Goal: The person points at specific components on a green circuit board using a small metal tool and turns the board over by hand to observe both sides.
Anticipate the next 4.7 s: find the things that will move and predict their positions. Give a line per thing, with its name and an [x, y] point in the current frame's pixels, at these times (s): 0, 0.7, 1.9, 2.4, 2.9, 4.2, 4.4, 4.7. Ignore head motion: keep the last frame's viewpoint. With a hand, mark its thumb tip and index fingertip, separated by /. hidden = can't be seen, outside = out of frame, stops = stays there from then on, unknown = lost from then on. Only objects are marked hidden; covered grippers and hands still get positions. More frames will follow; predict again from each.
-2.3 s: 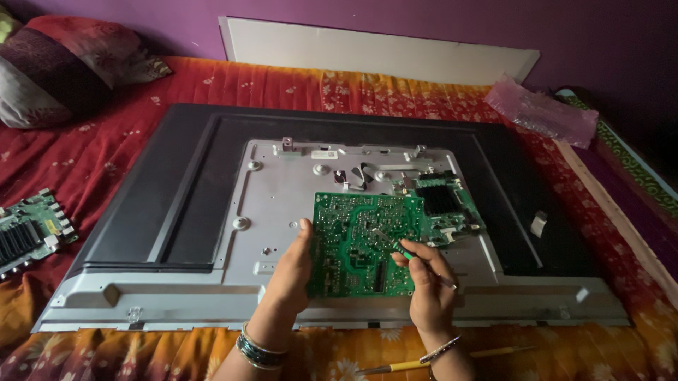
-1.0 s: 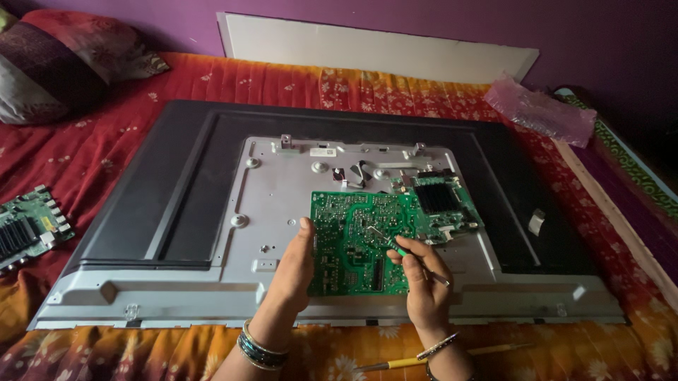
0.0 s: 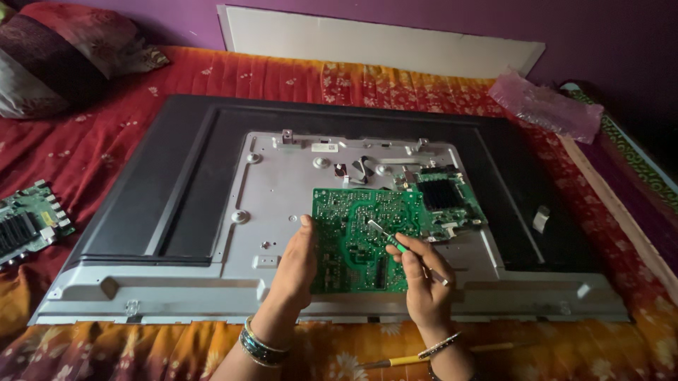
large green circuit board: [364, 240] [362, 241] [361, 239] [370, 246] [369, 249] [373, 249] [378, 246] [388, 230]
small green-handled screwdriver: [407, 252] [402, 254] [455, 247] hidden hidden hidden hidden hidden
left hand: [303, 218]/[328, 221] [301, 218]/[333, 226] [299, 216]/[332, 221] [305, 219]/[338, 230] [301, 217]/[342, 228] [300, 218]/[340, 223] [299, 218]/[342, 227] [296, 218]/[327, 225]
right hand: [409, 252]/[400, 237] [403, 253]/[396, 237] [454, 253]/[447, 237] [419, 242]/[415, 222] [424, 239]/[411, 223] [426, 239]/[409, 224] [429, 239]/[415, 221] [440, 234]/[421, 212]

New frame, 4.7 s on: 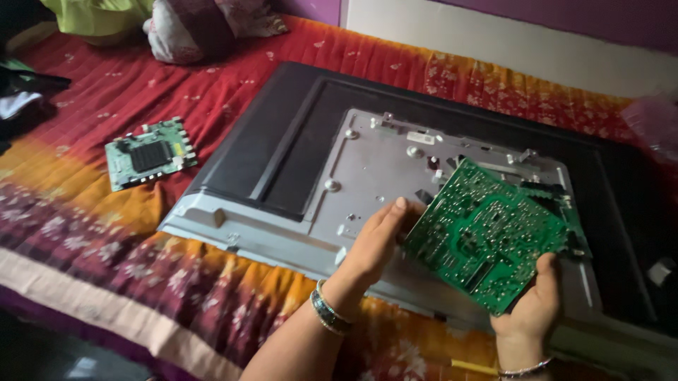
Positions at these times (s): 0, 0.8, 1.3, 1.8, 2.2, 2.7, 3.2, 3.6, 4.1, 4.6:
large green circuit board: [485, 236] [487, 238] [493, 235] [521, 229] [582, 235] [599, 239] [608, 243] [602, 236] [596, 305] [440, 256]
small circuit board with black heatsink: [150, 156] [150, 156] [162, 153] [161, 123] [319, 125] [467, 193] [459, 212] stops
left hand: [402, 199]/[426, 215] [211, 157]/[204, 158] [200, 157]/[199, 162] [175, 133]/[161, 131] [326, 150]/[325, 147] [461, 237]/[472, 222] [459, 266]/[460, 257] [350, 270]/[344, 263] [144, 283]/[135, 277] [143, 239]/[138, 227]
right hand: [550, 256]/[529, 228] [542, 255]/[522, 225] [557, 256]/[536, 230] [586, 260]/[567, 234] [648, 283]/[623, 244] [667, 290]/[642, 252] [677, 295]/[654, 258] [668, 292]/[641, 252] [632, 312]/[607, 278] [511, 300]/[499, 259]

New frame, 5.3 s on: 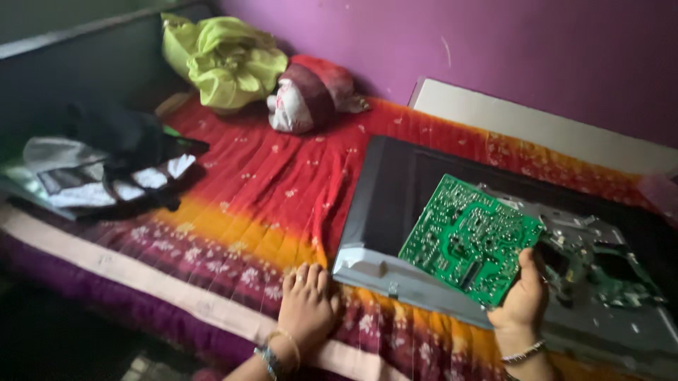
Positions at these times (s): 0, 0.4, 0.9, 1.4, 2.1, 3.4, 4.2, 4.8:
large green circuit board: [469, 240] [468, 261] [465, 296] [536, 337] outside outside outside [512, 323]
left hand: [335, 292]/[323, 273] [340, 286]/[325, 271] [336, 287]/[322, 274] [336, 360]/[329, 321] [298, 373]/[292, 356] [341, 356]/[365, 331] outside outside
right hand: [529, 251]/[517, 237] [533, 281]/[517, 263] [528, 321]/[512, 297] outside/[595, 348] outside outside outside [632, 363]/[590, 329]

